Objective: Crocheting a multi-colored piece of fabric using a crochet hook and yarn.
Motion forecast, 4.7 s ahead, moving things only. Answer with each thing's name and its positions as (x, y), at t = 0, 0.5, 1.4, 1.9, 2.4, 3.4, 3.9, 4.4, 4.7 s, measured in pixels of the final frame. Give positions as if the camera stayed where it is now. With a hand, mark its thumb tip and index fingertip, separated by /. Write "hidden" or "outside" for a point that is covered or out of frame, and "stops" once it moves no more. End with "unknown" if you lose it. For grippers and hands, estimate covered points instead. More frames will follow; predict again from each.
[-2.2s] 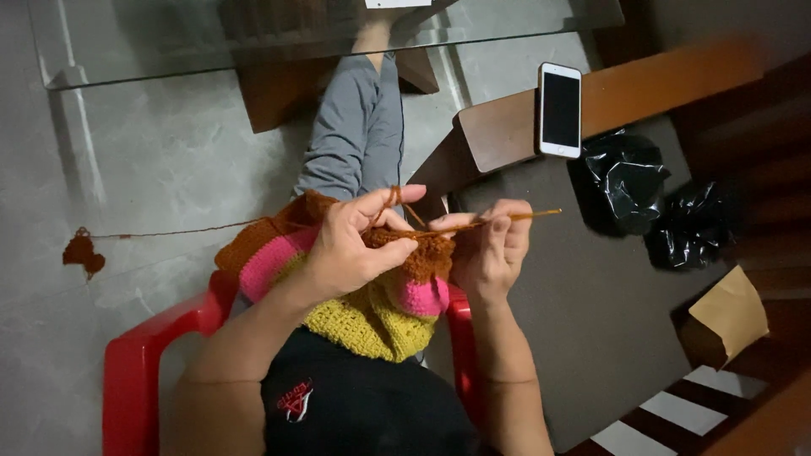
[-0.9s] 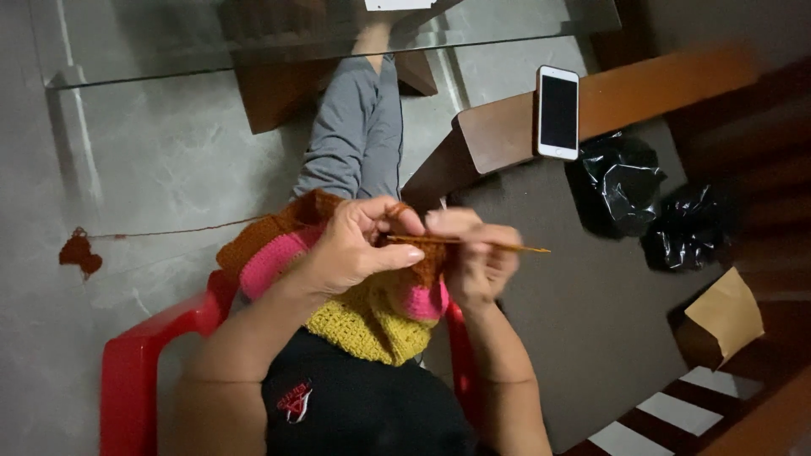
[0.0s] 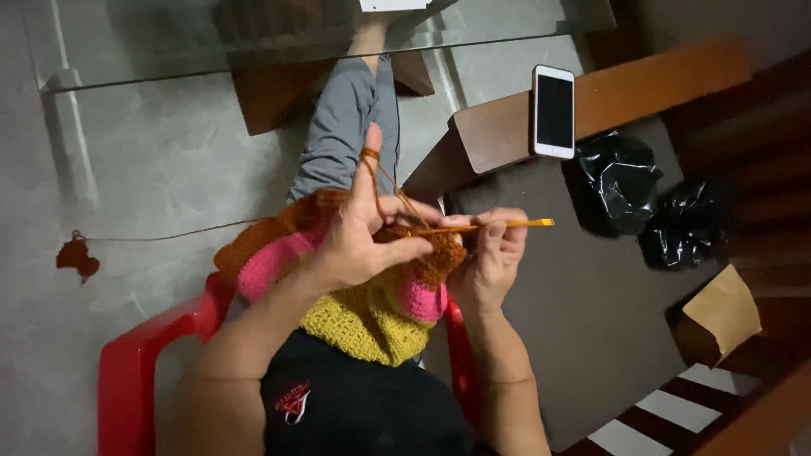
gold crochet hook: (482, 227) (431, 228) (446, 235) (468, 253) (501, 260) (457, 250) (447, 245) (477, 244) (484, 252)
left hand: (429, 251)/(369, 134) (418, 235)/(359, 141) (426, 250)/(394, 151) (417, 244)/(397, 150) (407, 267)/(422, 183) (428, 259)/(410, 167) (429, 257)/(405, 164) (407, 267)/(410, 171) (395, 267)/(416, 185)
right hand: (498, 219)/(483, 220) (417, 239)/(424, 232) (430, 245)/(434, 237) (470, 268)/(458, 257) (527, 267)/(510, 262) (458, 255)/(457, 250) (445, 262)/(446, 251) (496, 250)/(485, 244) (505, 256)/(493, 251)

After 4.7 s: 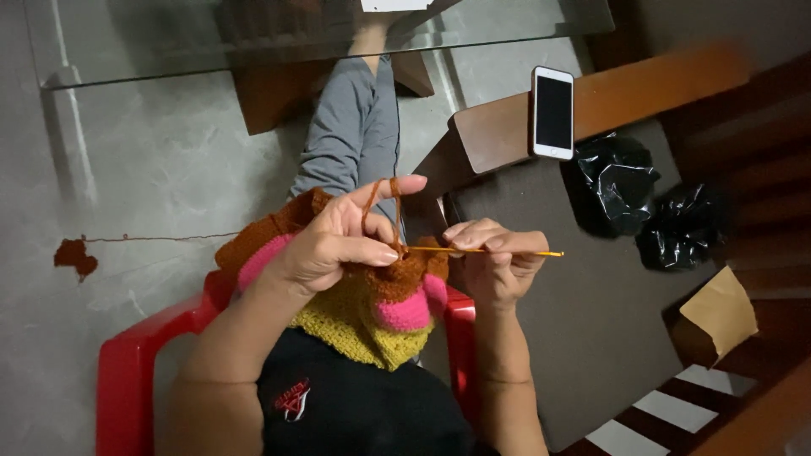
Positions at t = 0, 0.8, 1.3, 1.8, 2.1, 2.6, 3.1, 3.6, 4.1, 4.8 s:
gold crochet hook: (484, 251) (452, 232) (472, 226) (483, 238) (448, 263) (448, 259) (473, 274) (480, 266) (488, 231) (480, 247)
left hand: (396, 265)/(417, 183) (413, 247)/(401, 161) (413, 248)/(409, 174) (405, 246)/(404, 184) (400, 226)/(404, 197) (410, 241)/(399, 174) (406, 241)/(402, 198) (402, 226)/(403, 194) (388, 207)/(388, 212) (428, 244)/(377, 154)
right hand: (505, 255)/(494, 250) (466, 242)/(449, 230) (495, 225)/(478, 219) (508, 240)/(491, 237) (443, 277)/(442, 269) (445, 277)/(439, 262) (480, 287)/(470, 277) (500, 287)/(481, 273) (513, 222)/(495, 222) (496, 251)/(484, 242)

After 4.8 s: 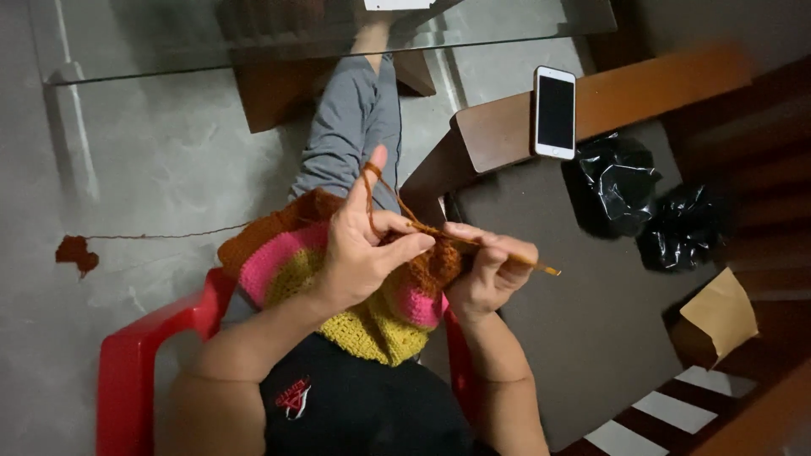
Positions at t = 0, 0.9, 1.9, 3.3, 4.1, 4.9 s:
gold crochet hook: (483, 247) (494, 258) (468, 271) (445, 234) (470, 227) (456, 240)
left hand: (431, 244)/(380, 153) (409, 242)/(392, 155) (406, 254)/(407, 174) (414, 252)/(389, 157) (424, 254)/(390, 156) (421, 241)/(348, 161)
right hand: (499, 251)/(487, 242) (515, 265)/(498, 261) (472, 292)/(465, 275) (453, 236)/(442, 228) (486, 225)/(470, 221) (463, 250)/(461, 240)

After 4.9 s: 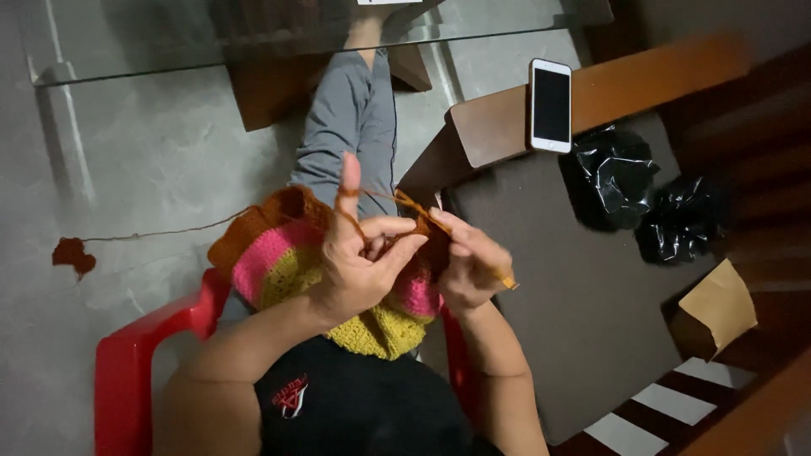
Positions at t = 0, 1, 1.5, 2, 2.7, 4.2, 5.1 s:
gold crochet hook: (454, 237) (479, 222) (487, 237) (471, 229) (433, 244) (477, 221) (485, 227)
left hand: (418, 238)/(343, 160) (417, 272)/(415, 170) (399, 271)/(424, 186) (411, 250)/(372, 152) (402, 233)/(365, 151) (399, 245)/(394, 172) (405, 248)/(402, 181)
right hand: (460, 247)/(458, 236) (508, 217)/(490, 212) (520, 236)/(497, 231) (489, 236)/(470, 228) (414, 239)/(414, 234) (509, 212)/(488, 213) (510, 226)/(494, 226)

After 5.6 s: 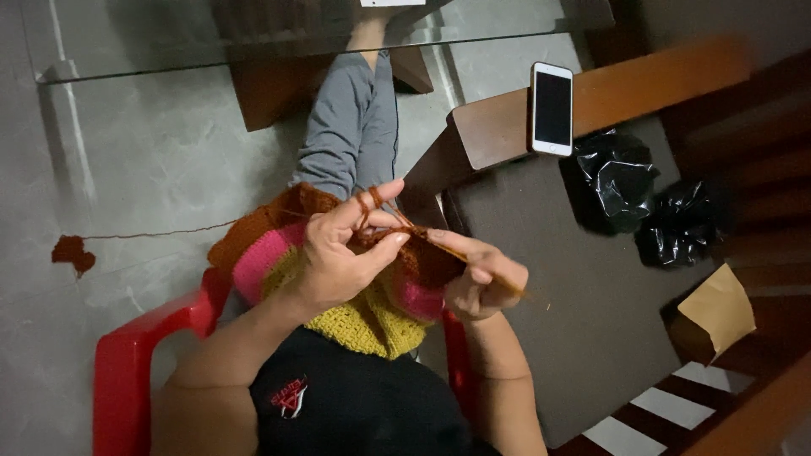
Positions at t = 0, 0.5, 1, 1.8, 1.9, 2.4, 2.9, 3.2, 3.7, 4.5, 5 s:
gold crochet hook: (471, 263) (419, 241) (479, 266) (478, 220) (477, 220) (453, 234) (468, 241) (493, 239) (438, 232) (514, 240) (488, 236)
left hand: (404, 239)/(403, 184) (409, 244)/(388, 164) (404, 243)/(401, 189) (381, 203)/(360, 219) (356, 199)/(371, 209) (427, 232)/(369, 143) (413, 236)/(379, 138) (410, 234)/(399, 157) (425, 243)/(394, 149) (409, 241)/(405, 170) (407, 230)/(408, 199)
right hand: (481, 278)/(462, 272) (411, 258)/(415, 252) (498, 283)/(471, 269) (505, 209)/(489, 214) (503, 208)/(486, 213) (451, 240)/(447, 235) (472, 252)/(455, 238) (515, 244)/(498, 239) (423, 250)/(429, 237) (536, 245)/(522, 237) (498, 239)/(492, 236)

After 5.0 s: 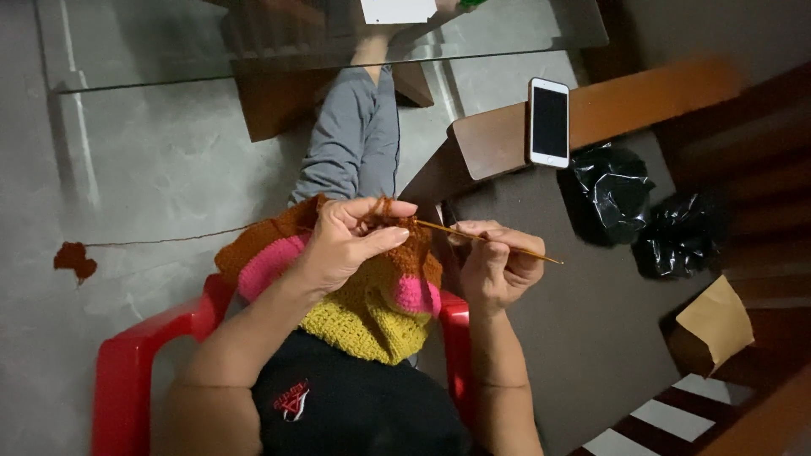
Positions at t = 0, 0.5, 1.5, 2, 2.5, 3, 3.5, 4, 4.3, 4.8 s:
gold crochet hook: (489, 242) (487, 243) (479, 229) (471, 251) (471, 250) (454, 233) (449, 225) (450, 222) (454, 224) (459, 216)
left hand: (410, 235)/(411, 205) (411, 238)/(411, 211) (411, 241)/(407, 216) (412, 237)/(406, 212) (408, 228)/(405, 209) (413, 229)/(409, 198) (415, 234)/(397, 163) (401, 229)/(346, 137) (394, 204)/(400, 204) (362, 222)/(384, 161)
right hand: (498, 244)/(493, 242) (496, 245)/(490, 240) (498, 228)/(489, 227) (477, 257)/(473, 249) (479, 254)/(473, 248) (452, 236)/(451, 231) (467, 234)/(458, 226) (483, 217)/(470, 215) stops

